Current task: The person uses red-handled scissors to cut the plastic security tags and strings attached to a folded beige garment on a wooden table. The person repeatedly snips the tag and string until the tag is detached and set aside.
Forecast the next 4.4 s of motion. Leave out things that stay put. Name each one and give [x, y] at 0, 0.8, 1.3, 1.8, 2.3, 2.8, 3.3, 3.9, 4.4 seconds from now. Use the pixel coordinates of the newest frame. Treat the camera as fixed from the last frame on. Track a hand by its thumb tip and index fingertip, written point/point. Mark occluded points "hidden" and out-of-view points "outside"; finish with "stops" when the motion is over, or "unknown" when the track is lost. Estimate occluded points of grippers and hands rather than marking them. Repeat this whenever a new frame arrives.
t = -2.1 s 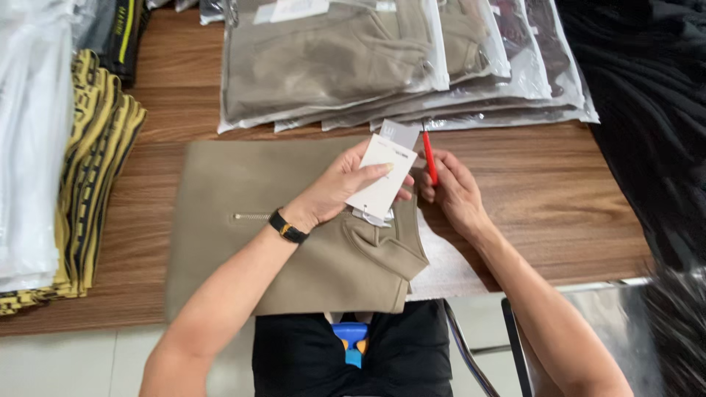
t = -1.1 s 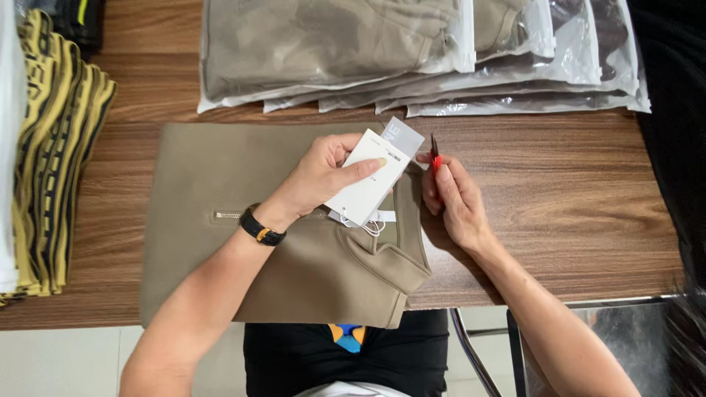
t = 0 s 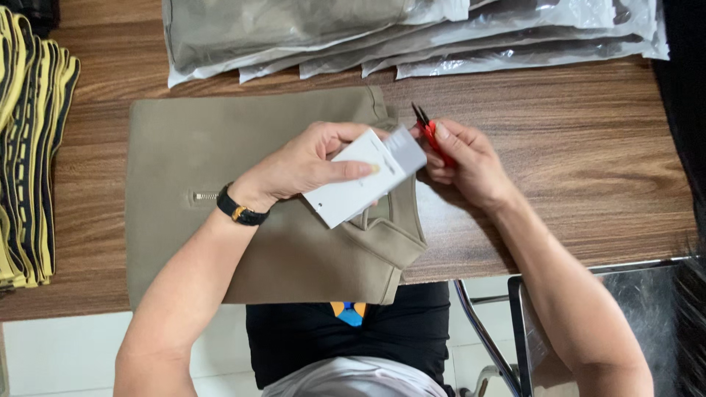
red-handled thread snips: [430, 132] [418, 148] [425, 143] [423, 145] [426, 143] [424, 147] [424, 144] [420, 144] [435, 137]
white and grey hang tags on a string: [363, 175] [355, 185] [357, 179] [356, 178] [356, 178] [354, 180] [356, 178] [356, 179] [360, 149]
left hand: [372, 172]/[395, 141] [368, 183]/[398, 153] [371, 175]/[399, 142] [370, 176]/[399, 143] [370, 177]/[398, 144] [369, 179]/[398, 148] [370, 177]/[399, 144] [369, 177]/[397, 143] [362, 139]/[379, 106]
right hand: [439, 129]/[415, 143] [431, 145]/[414, 157] [437, 137]/[440, 163] [436, 140]/[433, 164] [438, 137]/[436, 163] [437, 142]/[426, 160] [437, 137]/[435, 163] [433, 143]/[426, 162] [450, 127]/[419, 138]

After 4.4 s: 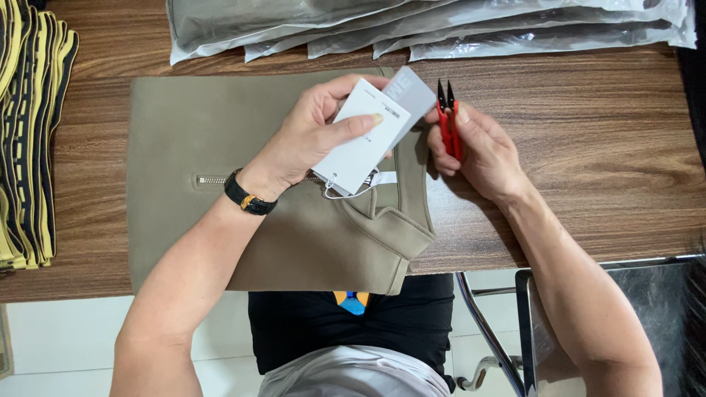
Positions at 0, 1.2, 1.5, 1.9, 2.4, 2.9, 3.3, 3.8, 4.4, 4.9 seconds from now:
red-handled thread snips: [449, 121] [437, 120] [443, 119] [438, 127] [438, 128] [438, 128] [435, 127] [432, 124] [430, 120] [428, 119]
white and grey hang tags on a string: [370, 132] [376, 134] [371, 134] [363, 137] [364, 138] [364, 138] [365, 142] [367, 146] [369, 152] [369, 155]
left hand: [373, 121]/[392, 86] [379, 122]/[389, 91] [376, 123]/[387, 90] [374, 129]/[391, 90] [376, 131]/[393, 92] [376, 130]/[394, 90] [377, 134]/[394, 98] [379, 137]/[396, 103] [382, 143]/[401, 110] [386, 149]/[404, 116]
right hand: [466, 111]/[432, 122] [450, 114]/[423, 127] [455, 109]/[425, 122] [448, 117]/[419, 131] [448, 118]/[420, 135] [446, 119]/[420, 135] [445, 118]/[420, 137] [444, 121]/[422, 135] [442, 120]/[425, 138] [439, 122]/[418, 138]

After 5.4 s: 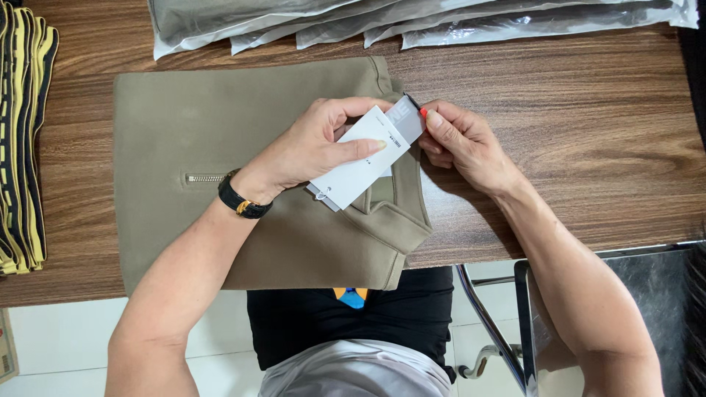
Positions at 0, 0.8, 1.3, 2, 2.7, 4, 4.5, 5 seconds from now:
red-handled thread snips: [422, 111] [438, 119] [427, 128] [427, 123] [426, 123] [413, 107] [413, 122] [413, 137]
white and grey hang tags on a string: [364, 154] [361, 135] [372, 136] [376, 144] [374, 145] [312, 174] [336, 205] [346, 211]
left hand: [381, 146]/[402, 116] [373, 127]/[391, 88] [379, 124]/[383, 87] [387, 131]/[385, 95] [381, 134]/[379, 102] [299, 122]/[291, 108] [350, 135]/[348, 98] [377, 132]/[392, 116]
right hand: [433, 115]/[413, 130] [451, 106]/[419, 122] [441, 113]/[411, 128] [439, 112]/[415, 124] [435, 111]/[411, 125] [428, 125]/[394, 127] [412, 127]/[390, 124] [429, 124]/[400, 137]

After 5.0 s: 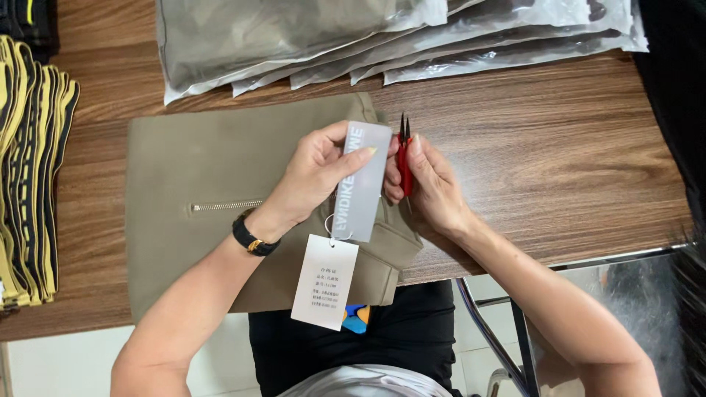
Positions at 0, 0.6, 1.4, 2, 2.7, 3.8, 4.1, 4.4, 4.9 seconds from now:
red-handled thread snips: [404, 156] [402, 158] [403, 158] [404, 154] [404, 154] [402, 154] [400, 154] [409, 151] [422, 166]
left hand: [369, 152]/[383, 137] [378, 152]/[395, 152] [379, 154]/[395, 157] [376, 155]/[391, 156] [374, 160]/[390, 155] [374, 170]/[387, 167] [372, 169]/[385, 167] [371, 167]/[386, 166] [360, 136]/[370, 143]
right hand: [417, 143]/[392, 157] [413, 149]/[386, 154] [413, 149]/[393, 164] [414, 150]/[391, 161] [414, 149]/[400, 173] [412, 155]/[405, 177] [410, 156]/[405, 179] [419, 148]/[407, 172] [409, 170]/[394, 154]

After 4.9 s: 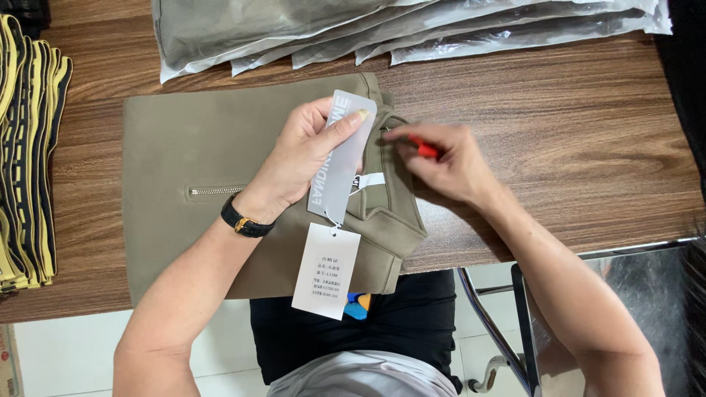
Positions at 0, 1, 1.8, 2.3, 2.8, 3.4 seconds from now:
red-handled thread snips: [424, 149] [421, 129] [403, 150] stops
left hand: [358, 116]/[370, 124] [368, 130]/[377, 132] [369, 128]/[379, 136] stops
right hand: [410, 152]/[395, 136] [423, 121]/[401, 134] [406, 128]/[390, 155] stops

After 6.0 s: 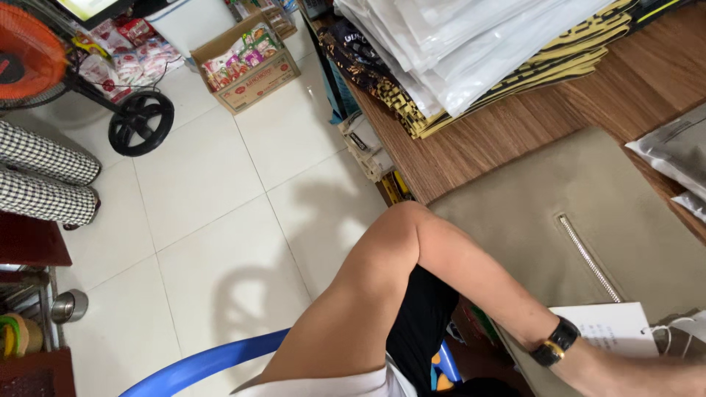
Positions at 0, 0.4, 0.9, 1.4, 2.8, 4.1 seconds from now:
right hand: [673, 305]/[666, 313] outside outside outside outside outside

